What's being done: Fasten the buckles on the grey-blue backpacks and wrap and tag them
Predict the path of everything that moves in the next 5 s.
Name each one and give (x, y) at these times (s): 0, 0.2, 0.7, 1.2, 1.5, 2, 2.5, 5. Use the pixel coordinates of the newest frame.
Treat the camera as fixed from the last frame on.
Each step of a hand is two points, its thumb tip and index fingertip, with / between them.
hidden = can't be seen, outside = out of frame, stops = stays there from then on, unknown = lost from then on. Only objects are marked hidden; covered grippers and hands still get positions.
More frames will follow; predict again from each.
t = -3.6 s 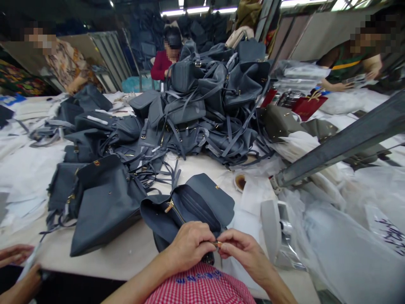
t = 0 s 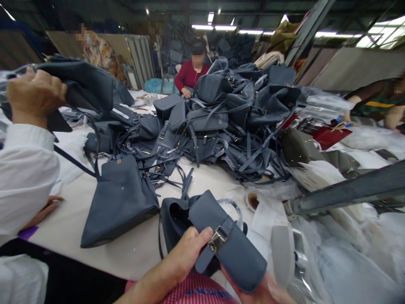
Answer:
grey-blue backpack: (209, 238) (211, 239) (211, 238) (213, 244) (214, 245) (213, 246) (213, 250) (200, 232)
left hand: (214, 227)/(213, 243) (216, 231)/(215, 242) (216, 272)/(214, 270) (213, 263)/(215, 262) (214, 271)/(214, 268) (227, 256)/(217, 260) (217, 270)/(216, 275) (168, 215)/(174, 207)
right hand: (259, 264)/(242, 247) (241, 249)/(238, 235) (239, 248)/(236, 236) (238, 252)/(235, 241) (238, 254)/(235, 245) (236, 260)/(229, 252) (236, 258)/(228, 245) (274, 227)/(245, 215)

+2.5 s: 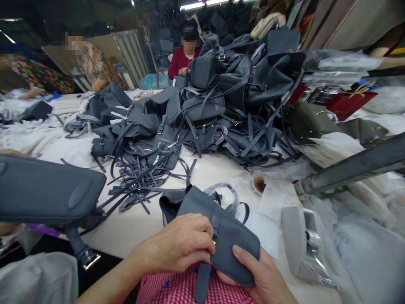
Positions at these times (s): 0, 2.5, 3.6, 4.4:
grey-blue backpack: (210, 235) (198, 219) (198, 216) (197, 214)
left hand: (212, 253)/(211, 257) (168, 206)/(173, 198) (176, 193)/(171, 203) (177, 211)/(176, 210)
right hand: (233, 241)/(228, 230) (270, 208)/(242, 199) (189, 217)/(185, 205) (186, 201)/(184, 202)

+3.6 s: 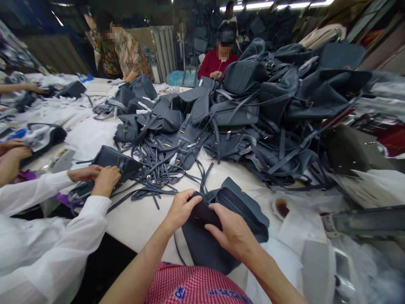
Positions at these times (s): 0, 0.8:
left hand: (200, 197)/(194, 206) (197, 215)/(195, 215)
right hand: (210, 226)/(206, 212) (211, 208)/(204, 207)

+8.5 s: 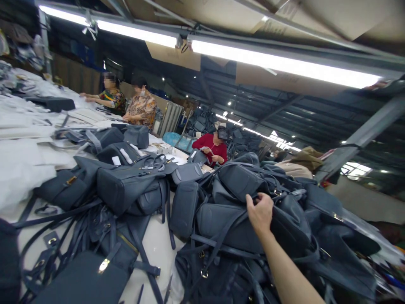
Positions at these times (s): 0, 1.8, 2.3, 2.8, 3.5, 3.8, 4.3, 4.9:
grey-blue backpack: (244, 184) (233, 232) (225, 253) (213, 273) (211, 283) (210, 288) (211, 299) outside
grey-blue backpack with gold zipper: (323, 203) (323, 203) (323, 203) (323, 203) (323, 203) (323, 203) outside outside

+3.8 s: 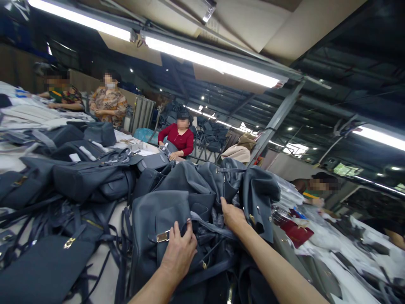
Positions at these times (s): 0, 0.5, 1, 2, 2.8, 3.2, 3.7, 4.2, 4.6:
grey-blue backpack: (161, 235) (159, 238) (153, 250) (145, 262) (142, 262) (142, 267) (153, 268) (153, 268) (141, 270)
grey-blue backpack with gold zipper: (259, 279) (286, 224) (300, 243) (321, 283) (332, 300) (327, 292) (333, 295) outside (340, 302)
left hand: (194, 250)/(195, 234) (192, 264)/(196, 246) (241, 254)/(242, 255) (233, 269)/(235, 271) (227, 269)/(233, 262) (229, 257)/(231, 257) (241, 266)/(242, 286) (249, 295)/outside (226, 269)/(235, 271)
right hand: (219, 210)/(218, 201) (248, 226)/(246, 227) (274, 260)/(273, 268) outside (279, 288)/(276, 294) (273, 288)/(269, 298) (276, 279)/(272, 282) (280, 272)/(270, 272) (288, 286)/(275, 295)

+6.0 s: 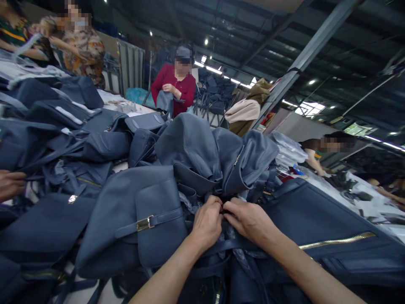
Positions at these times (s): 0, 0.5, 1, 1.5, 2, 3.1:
right hand: (228, 213)/(225, 214) (227, 209)/(227, 213) (225, 207)/(218, 201) (229, 209)/(223, 205) stops

